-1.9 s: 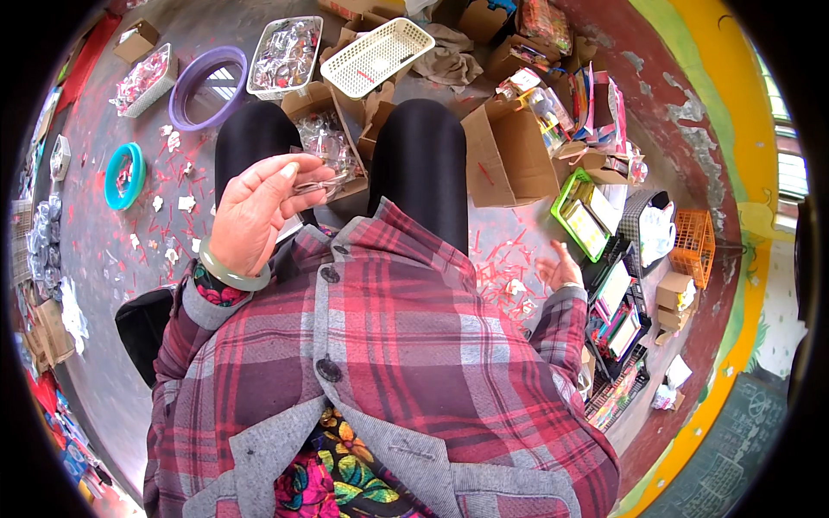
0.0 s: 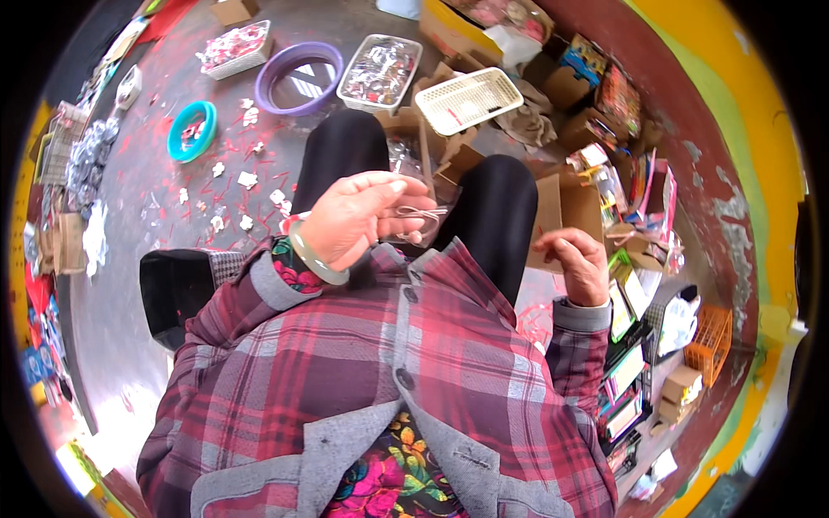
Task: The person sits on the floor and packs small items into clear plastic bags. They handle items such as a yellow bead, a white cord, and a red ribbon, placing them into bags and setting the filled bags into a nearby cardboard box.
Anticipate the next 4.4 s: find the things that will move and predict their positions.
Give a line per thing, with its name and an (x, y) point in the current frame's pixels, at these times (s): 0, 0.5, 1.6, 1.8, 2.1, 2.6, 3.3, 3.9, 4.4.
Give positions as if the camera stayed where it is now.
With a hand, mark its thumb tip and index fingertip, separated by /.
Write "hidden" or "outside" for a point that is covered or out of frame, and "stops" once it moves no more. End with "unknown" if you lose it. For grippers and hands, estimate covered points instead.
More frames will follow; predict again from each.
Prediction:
left hand: (395, 183)/(418, 188) (391, 177)/(418, 177) (405, 190)/(423, 190) (404, 189)/(424, 188) (401, 189)/(424, 187) (403, 181)/(424, 187) (406, 187)/(421, 190) (412, 196)/(425, 195) (411, 195)/(428, 196)
right hand: (553, 246)/(545, 232) (443, 192)/(438, 187) (449, 198)/(443, 183) (451, 199)/(443, 187) (455, 200)/(444, 193) (453, 202)/(443, 195) (452, 200)/(440, 197) (432, 199)/(431, 189) (437, 201)/(440, 198)

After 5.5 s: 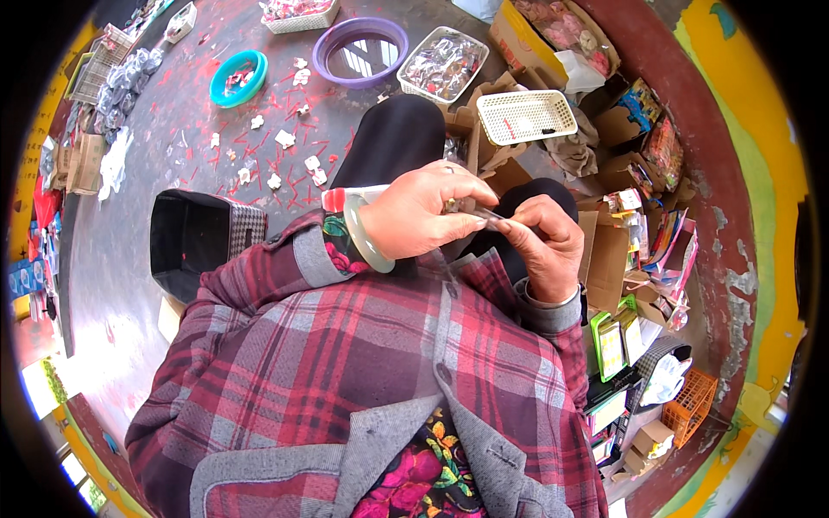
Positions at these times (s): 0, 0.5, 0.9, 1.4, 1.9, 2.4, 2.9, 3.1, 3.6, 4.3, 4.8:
clear plastic bag with pale beaded cord loop: (482, 218) (482, 235) (484, 228) (473, 238) (457, 197) (462, 180) (477, 194) (477, 195) (475, 185) (461, 226) (457, 217)
left hand: (477, 219)/(495, 201) (472, 221)/(474, 218) (473, 203)/(478, 210) (477, 202)/(492, 215) (446, 156)/(464, 179) (436, 147)/(461, 154) (454, 167)/(470, 178) (450, 164)/(465, 180) (445, 158)/(466, 171) (464, 191)/(475, 196) (464, 180)/(471, 188)
right hand: (500, 228)/(511, 230) (496, 233)/(504, 232) (516, 223)/(519, 229) (516, 208)/(513, 217) (566, 197)/(557, 214) (485, 206)/(475, 204) (509, 206)/(502, 202) (514, 206)/(507, 205) (499, 206)/(496, 212) (498, 235)/(495, 237) (500, 214)/(494, 218)

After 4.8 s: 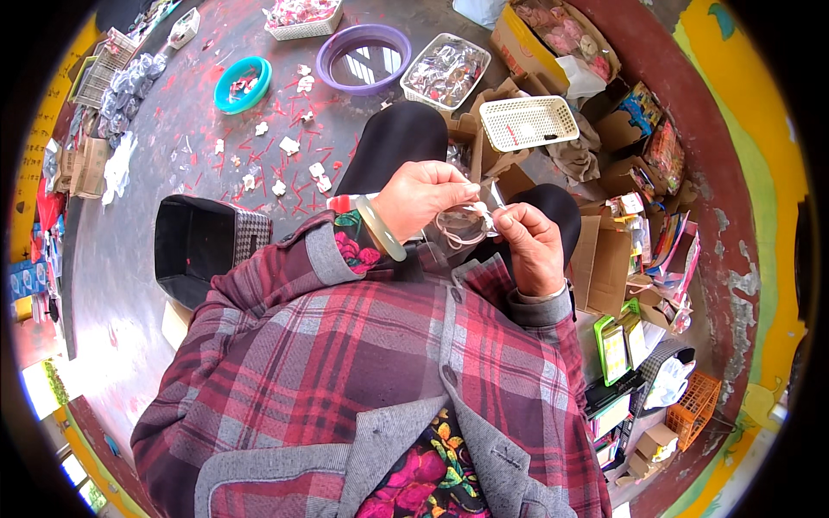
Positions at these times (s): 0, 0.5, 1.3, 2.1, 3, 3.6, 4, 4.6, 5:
clear plastic bag with pale beaded cord loop: (462, 223) (488, 199) (490, 212) (477, 200) hidden hidden hidden hidden hidden
stack of clear bags with red strips: (343, 202) (343, 202) (343, 202) (343, 202) (363, 211) stops
left hand: (469, 186)/(476, 195) (460, 168)/(475, 187) (466, 191)/(480, 200) (434, 166)/(450, 168) (353, 225)/(362, 228) (355, 222)/(363, 226) (306, 187)/(317, 190) (337, 211)/(338, 206) (342, 212)/(340, 208)
right hand: (504, 219)/(498, 224) (531, 207)/(522, 209) (529, 203)/(516, 198) (513, 193)/(507, 197) (463, 166)/(463, 166) (438, 180)/(438, 184) (437, 188)/(434, 201) (411, 210)/(417, 214) (409, 212)/(414, 218)

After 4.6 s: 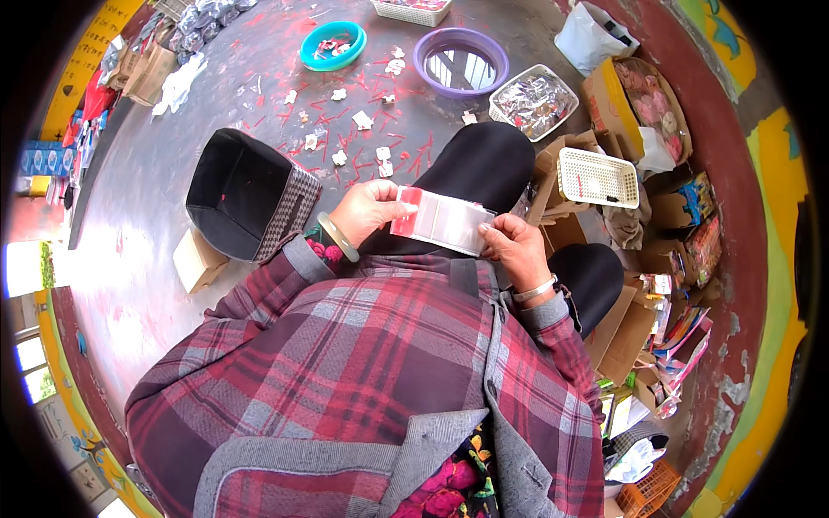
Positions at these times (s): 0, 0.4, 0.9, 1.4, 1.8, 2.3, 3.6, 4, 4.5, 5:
stack of clear bags with red strips: (440, 220) (440, 218) (443, 219) (441, 220) (441, 220) (440, 221) (440, 219) (460, 234) stops
empty clear plastic bag: hidden hidden hidden hidden hidden hidden (509, 215) (507, 218) (512, 226) (531, 244)
left hand: (413, 205)/(413, 201) (416, 208)/(413, 203) (418, 207)/(417, 201) (417, 206)/(415, 201) (418, 206)/(416, 199) (419, 205)/(417, 199) (411, 188)/(408, 174) (475, 201)/(483, 205) (479, 198)/(486, 207) (511, 222)/(514, 222)
right hand: (482, 229)/(485, 234) (479, 230)/(482, 237) (484, 233)/(488, 241) (493, 232)/(496, 231) (487, 237)/(491, 231) (485, 241)/(474, 225) (543, 237)/(534, 220) (543, 240)/(535, 222) (552, 234)/(545, 237) (552, 243)/(544, 239)

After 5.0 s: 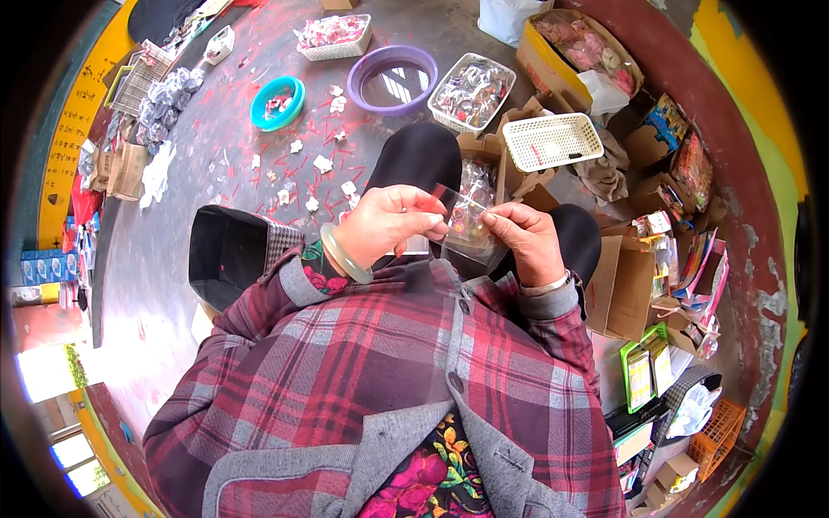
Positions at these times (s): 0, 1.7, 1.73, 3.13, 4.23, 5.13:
empty clear plastic bag: (466, 228) (463, 250) (463, 251) (442, 241) stops
left hand: (433, 214)/(441, 213) (439, 230)/(438, 225) (438, 231)/(438, 227) (436, 233)/(442, 223) (421, 229)/(427, 227) (422, 229)/(427, 228)
right hand: (489, 220)/(482, 218) (484, 231)/(475, 231) (482, 232)/(473, 231) (451, 239)/(455, 227) (647, 289)/(643, 283) (596, 298)/(598, 297)

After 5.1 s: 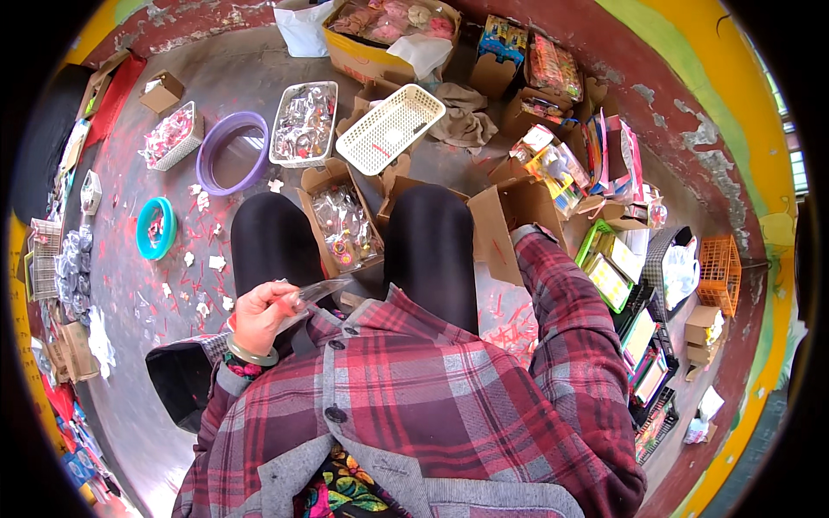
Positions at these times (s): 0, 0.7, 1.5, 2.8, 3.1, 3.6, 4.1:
empty clear plastic bag: (317, 291) (315, 294) (314, 299) (320, 329) (326, 338) (330, 327) (332, 330)
bunch of hair ties with colorful beads: hidden (532, 213) (555, 197) (307, 289) (315, 290) (326, 294) (323, 292)
left hand: (292, 298)/(296, 293) (285, 301)/(293, 293) (281, 305)/(290, 299) (290, 325)/(292, 317) (293, 332)/(297, 325) (304, 325)/(308, 322) (299, 318)/(306, 314)
right hand: (514, 242)/(517, 239) (545, 217)/(538, 221) (560, 207)/(557, 199) (350, 281)/(331, 283) (334, 288)/(325, 268) (338, 269)/(334, 273) (339, 275)/(329, 265)

